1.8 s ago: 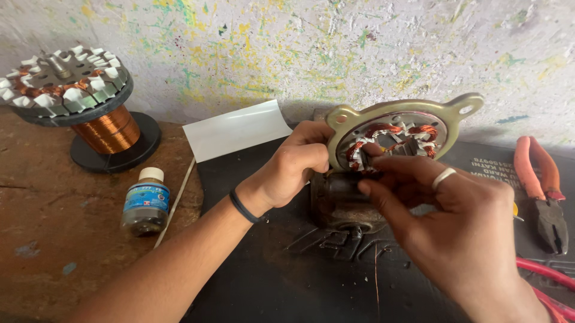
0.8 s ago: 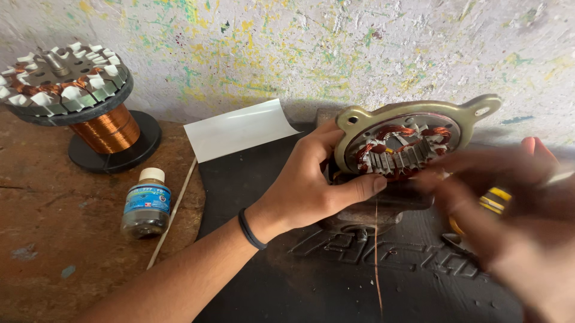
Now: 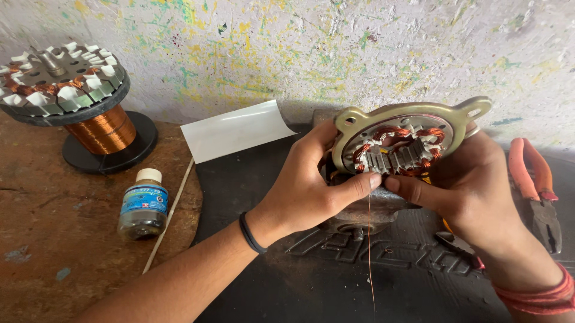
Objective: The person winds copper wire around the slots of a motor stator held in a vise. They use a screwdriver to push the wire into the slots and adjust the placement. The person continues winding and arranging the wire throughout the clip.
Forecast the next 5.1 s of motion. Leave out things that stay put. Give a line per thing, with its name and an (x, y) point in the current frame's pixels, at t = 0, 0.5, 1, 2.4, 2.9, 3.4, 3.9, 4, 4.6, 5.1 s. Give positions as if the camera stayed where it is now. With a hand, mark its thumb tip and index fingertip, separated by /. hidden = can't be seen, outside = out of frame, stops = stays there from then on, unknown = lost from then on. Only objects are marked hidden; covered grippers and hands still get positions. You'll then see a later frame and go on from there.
motor stator with brass-colored flange and copper coils: (400, 144) (394, 143) (387, 144) (385, 145) (384, 144) (384, 144) (387, 148) (387, 148) (390, 147) (393, 146)
thin copper wire strand: (369, 240) (369, 238) (364, 245) (348, 241) (346, 244) (343, 246) (348, 253) (348, 251) (371, 253) (369, 259)
left hand: (378, 180)/(373, 128) (349, 155)/(319, 133) (382, 251)/(361, 286) (368, 185)/(362, 133) (361, 177)/(359, 140) (361, 180)/(362, 145) (364, 185)/(361, 151) (365, 184)/(364, 148) (358, 179)/(366, 135) (362, 178)/(367, 136)
right hand: (393, 183)/(397, 131) (388, 181)/(385, 137) (378, 181)/(378, 143) (377, 184)/(377, 141) (382, 181)/(385, 136) (467, 182)/(459, 197) (362, 264)/(355, 249) (363, 262)/(358, 247) (383, 264)/(383, 250) (363, 210)/(373, 196)

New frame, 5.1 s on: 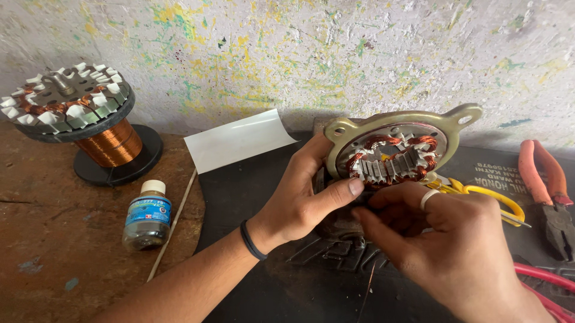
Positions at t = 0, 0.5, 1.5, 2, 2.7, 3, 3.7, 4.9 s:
motor stator with brass-colored flange and copper coils: (393, 153) (394, 153) (399, 151) (398, 148) (401, 149) (394, 149) (379, 150) (387, 150)
thin copper wire strand: (373, 267) (378, 274) (356, 247) (366, 250) (368, 252) (358, 250) (347, 248) hidden
left hand: (361, 186)/(366, 143) (360, 188)/(371, 149) (381, 187)/(375, 165) (381, 189)/(374, 164) (382, 187)/(375, 162) (376, 184)/(369, 161) (364, 186)/(365, 156) (370, 186)/(367, 163)
right hand: (366, 218)/(375, 203) (359, 230)/(370, 216) (365, 259)/(361, 242) (409, 187)/(416, 135) (402, 185)/(408, 136) (389, 182)/(391, 139) (400, 209)/(399, 186) (431, 223)/(447, 199)

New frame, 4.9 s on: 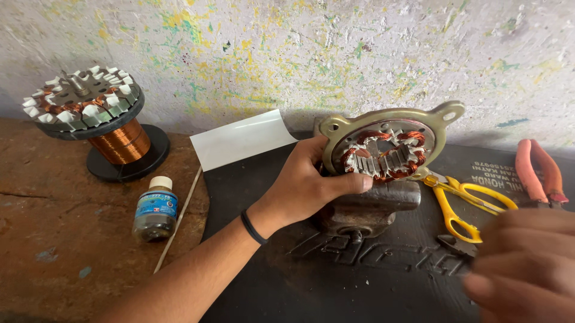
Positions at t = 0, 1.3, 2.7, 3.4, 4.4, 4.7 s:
motor stator with brass-colored flange and copper coils: (385, 149) (388, 148) (398, 147) stops
thin copper wire strand: hidden (360, 266) hidden (396, 196) (361, 248) (360, 248)
left hand: (368, 184)/(366, 161) (371, 184)/(371, 159) (379, 188)/(379, 153) (378, 189)/(376, 147) (379, 187)/(371, 128) (380, 186)/(376, 142)
right hand: (424, 217)/(439, 193) (387, 219)/(387, 205) (424, 188)/(430, 167) (396, 200)/(406, 212) (387, 179)/(393, 167) (384, 178)/(388, 165)

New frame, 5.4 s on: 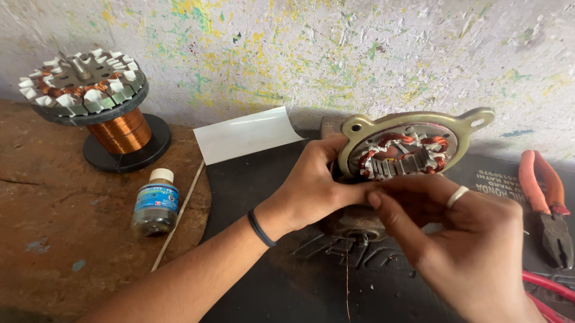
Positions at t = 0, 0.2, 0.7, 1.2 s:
left hand: (381, 190)/(381, 162) (372, 192)/(371, 170) (371, 191)/(375, 149) (382, 191)/(384, 152)
right hand: (382, 199)/(388, 182) (381, 211)/(384, 193) (402, 201)/(408, 185) (427, 182)/(448, 118)

